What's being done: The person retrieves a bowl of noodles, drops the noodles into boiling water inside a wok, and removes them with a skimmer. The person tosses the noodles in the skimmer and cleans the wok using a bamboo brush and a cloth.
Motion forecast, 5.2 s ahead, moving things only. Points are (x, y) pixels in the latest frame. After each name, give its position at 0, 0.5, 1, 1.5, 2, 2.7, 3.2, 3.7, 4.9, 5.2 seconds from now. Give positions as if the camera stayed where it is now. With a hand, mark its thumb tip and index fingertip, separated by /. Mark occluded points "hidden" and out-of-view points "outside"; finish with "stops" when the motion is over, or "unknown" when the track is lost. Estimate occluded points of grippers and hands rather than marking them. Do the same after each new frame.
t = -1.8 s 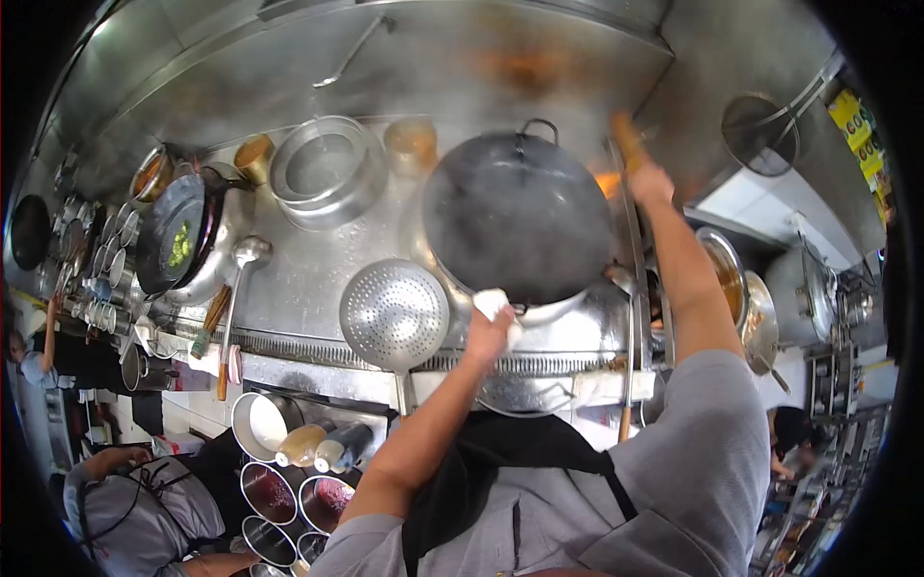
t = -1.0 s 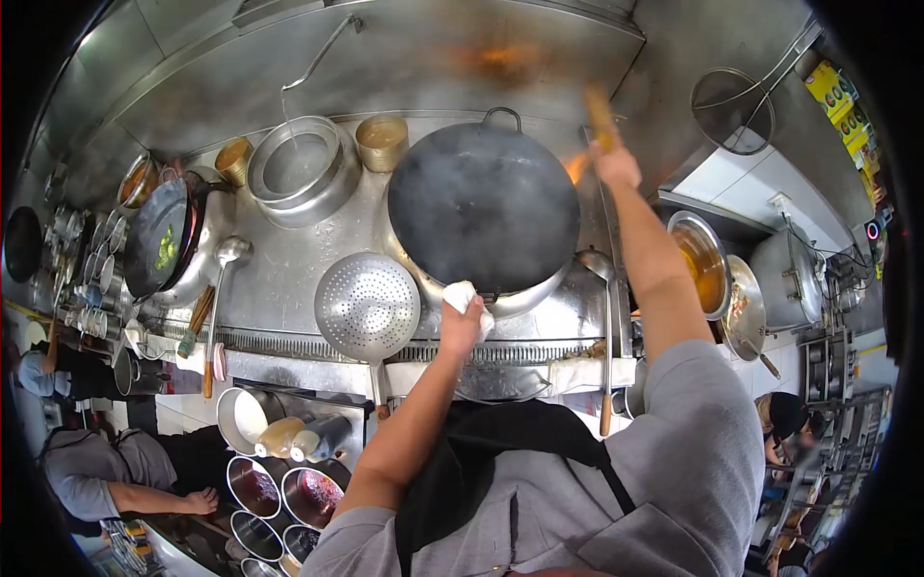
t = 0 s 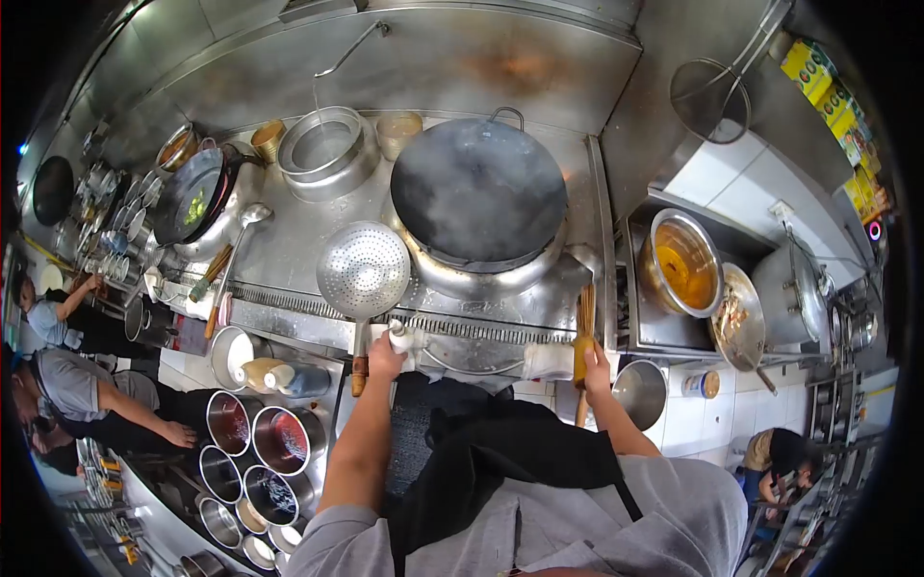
bamboo wok brush: (585, 332) (556, 329) (565, 336) stops
small steel noodle bowl: hidden hidden hidden outside outside outside outside (317, 495) (360, 423) (333, 451)
bunch of yellow noodles: hidden hidden hidden outside outside outside outside (314, 485) (358, 418) (332, 446)
long steel ladle with wooden grip: (593, 296) (593, 296) (593, 296) (593, 296) (593, 296) (593, 296) (593, 296) (593, 296) (537, 187) (384, 134)
left hand: (405, 351)/(392, 332) (405, 362)/(371, 332) (395, 490)/(391, 485) (431, 562)/(427, 559) outside outside outside (349, 520)/(338, 524) (370, 457)/(354, 454) (355, 484)/(340, 483)
right hand: (588, 343)/(591, 334) (552, 359)/(570, 338) (466, 321)/(472, 280) (428, 282)/(430, 266) (440, 284)/(444, 267) (508, 409)/(488, 383) (632, 375)/(633, 357) (612, 396)/(604, 399) (538, 262)/(537, 244) (392, 168)/(394, 163)

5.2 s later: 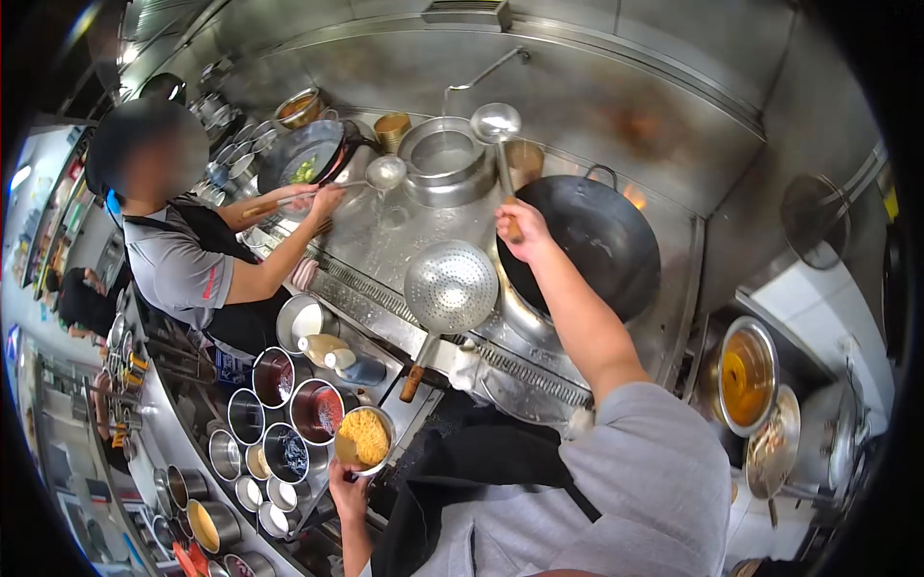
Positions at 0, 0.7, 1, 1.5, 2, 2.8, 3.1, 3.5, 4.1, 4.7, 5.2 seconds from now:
small steel noodle bowl: (362, 440) (368, 418) (370, 380) (398, 360) (374, 388) (367, 402) (399, 365) (446, 301) (451, 293) stops
bunch of yellow noodles: (364, 436) (368, 413) (372, 373) (401, 354) (375, 383) (368, 396) (399, 361) (442, 300) (449, 291) stops
long steel ladle with wooden grip: (502, 164) (456, 156) (528, 167) (617, 279) (486, 159) (498, 155) (569, 239) (596, 332) (621, 448) (630, 472) (578, 501)
large white towel: (499, 422) (499, 422) (499, 422) (499, 422) (499, 422) (499, 422) (499, 422) (499, 422) (509, 423) (475, 451) (492, 495)
left hand: (370, 475)/(357, 469) (378, 456)/(363, 452) (368, 416)/(356, 410) (383, 393)/(373, 383) (371, 425)/(358, 419) (365, 437)/(352, 432) (384, 397)/(373, 388) (439, 332)/(428, 321) (480, 407)/(466, 389) (417, 509)/(412, 505) (476, 512)/(494, 508)
right hand: (503, 208)/(506, 204) (461, 158)/(462, 161) (541, 194)/(541, 194) (623, 333)/(626, 311) (505, 210)/(506, 182) (513, 169)/(510, 174) (583, 257)/(578, 263) (598, 397)/(625, 356) (591, 512)/(614, 483) (579, 499)/(590, 480) (494, 478)/(484, 468)

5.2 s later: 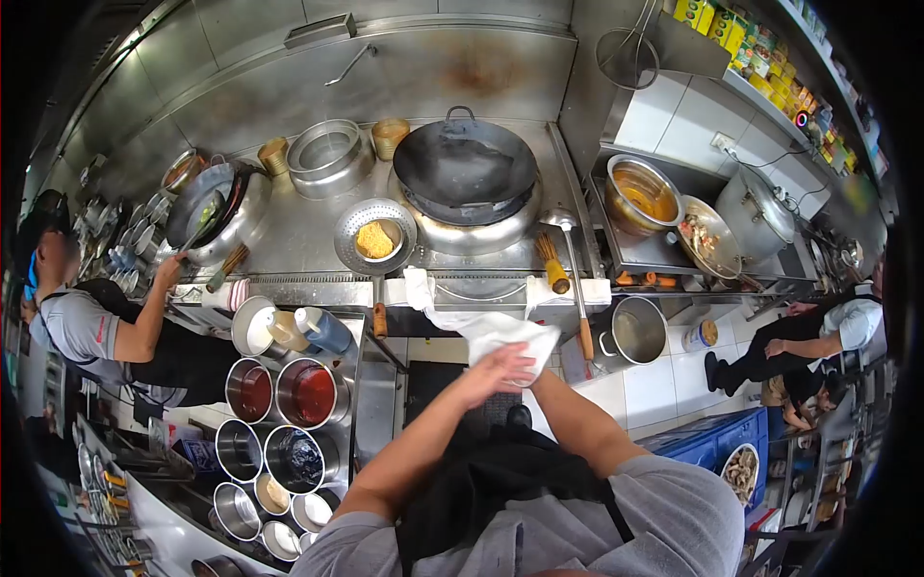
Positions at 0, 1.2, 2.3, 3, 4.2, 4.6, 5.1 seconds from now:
wire mesh skimmer: (627, 58) (627, 58) (629, 58) (536, 143) (473, 179) (426, 157) (550, 158)
large white towel: (505, 343) (507, 322) hidden hidden hidden hidden hidden
left hand: (503, 351)/(515, 348) (490, 262)/(486, 254) (648, 14)/outside (614, 134)/(622, 135) (394, 332)/(397, 314) (405, 298)/(408, 283) (420, 334)/(423, 326)
right hand: (497, 345)/(483, 343) (588, 393)/(587, 384) (611, 426)/(610, 423) (706, 170)/(703, 144) (554, 204)/(541, 192) (507, 201)/(498, 195) (574, 194)/(575, 181)

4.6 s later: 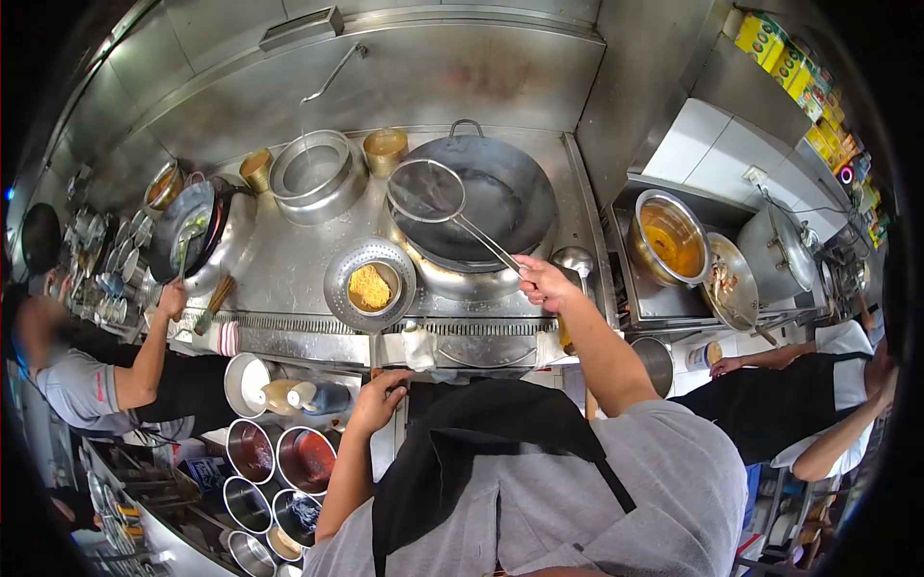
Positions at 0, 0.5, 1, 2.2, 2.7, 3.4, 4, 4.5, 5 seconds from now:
wire mesh skimmer: (426, 190) (569, 185) (501, 176) (511, 162) (429, 180) (528, 163) (466, 218) (444, 184) (575, 191)
left hand: (405, 392)/(407, 375) (422, 412)/(424, 401) (407, 450)/(409, 445) (392, 457)/(404, 446) (390, 455)/(399, 443) (388, 454)/(397, 447) (386, 450)/(396, 441) (382, 447)/(392, 439) (391, 458)/(400, 452)
right hand: (523, 269)/(512, 259) (596, 241)/(598, 223) (579, 232)/(567, 210) (572, 236)/(567, 217) (516, 243)/(505, 233) (598, 228)/(593, 210) (554, 275)/(541, 263) (518, 267)/(510, 254) (605, 252)/(605, 235)

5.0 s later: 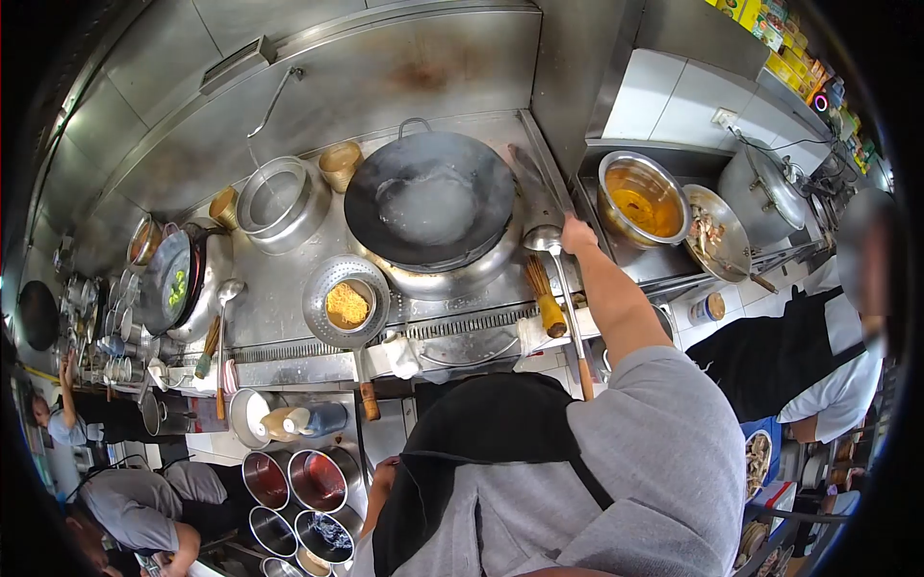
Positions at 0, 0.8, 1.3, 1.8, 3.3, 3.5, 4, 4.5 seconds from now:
small steel noodle bowl: (349, 304) (349, 304) hidden hidden (347, 304) (343, 302) (367, 270) (381, 240)
bunch of yellow noodles: (345, 304) (345, 304) hidden hidden (341, 303) (337, 305) (356, 250) (370, 99)
wire mesh skimmer: (528, 170) (558, 155) (508, 186) (564, 15) (603, 39) stops
left hand: (396, 466)/(404, 459) (439, 355)/(441, 342) (612, 183)/(613, 182) outside (344, 317)/(348, 323) (342, 318)/(344, 318) (364, 288)/(362, 289) (377, 256)/(375, 254)
right hand: (571, 227)/(570, 209) (568, 261)/(566, 246) (674, 318)/(643, 300) (874, 248)/(881, 236) (500, 357)/(513, 364) (399, 332)/(407, 336) (366, 234)/(364, 223) (380, 28)/(373, 16)

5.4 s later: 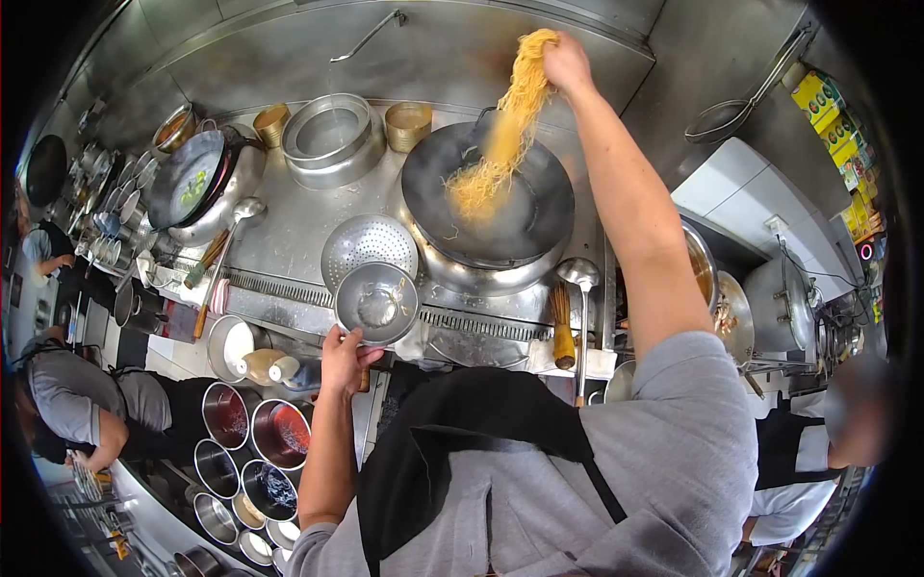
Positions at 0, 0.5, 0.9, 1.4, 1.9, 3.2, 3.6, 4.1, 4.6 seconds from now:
small steel noodle bowl: (377, 303) (373, 325) (372, 316) (411, 192) (468, 69) outside outside outside hidden
bunch of yellow noodles: (505, 133) (486, 184) (475, 200) stops
long steel ladle with wooden grip: (583, 329) (583, 329) (583, 329) (583, 329) (580, 333) hidden hidden hidden (502, 541)
left hand: (359, 329)/(360, 325) (356, 353)/(357, 346) (354, 343)/(355, 337) (403, 231)/(394, 233) (443, 110)/(437, 105) outside outside outside outside
right hand: (548, 43)/(547, 42) (531, 155)/(531, 156) (494, 202)/(495, 193) (481, 201)/(481, 193) (572, 413)/(595, 406) (481, 435)/(473, 428) (432, 486)/(425, 481) (429, 514)/(423, 508) (488, 477)/(489, 460)

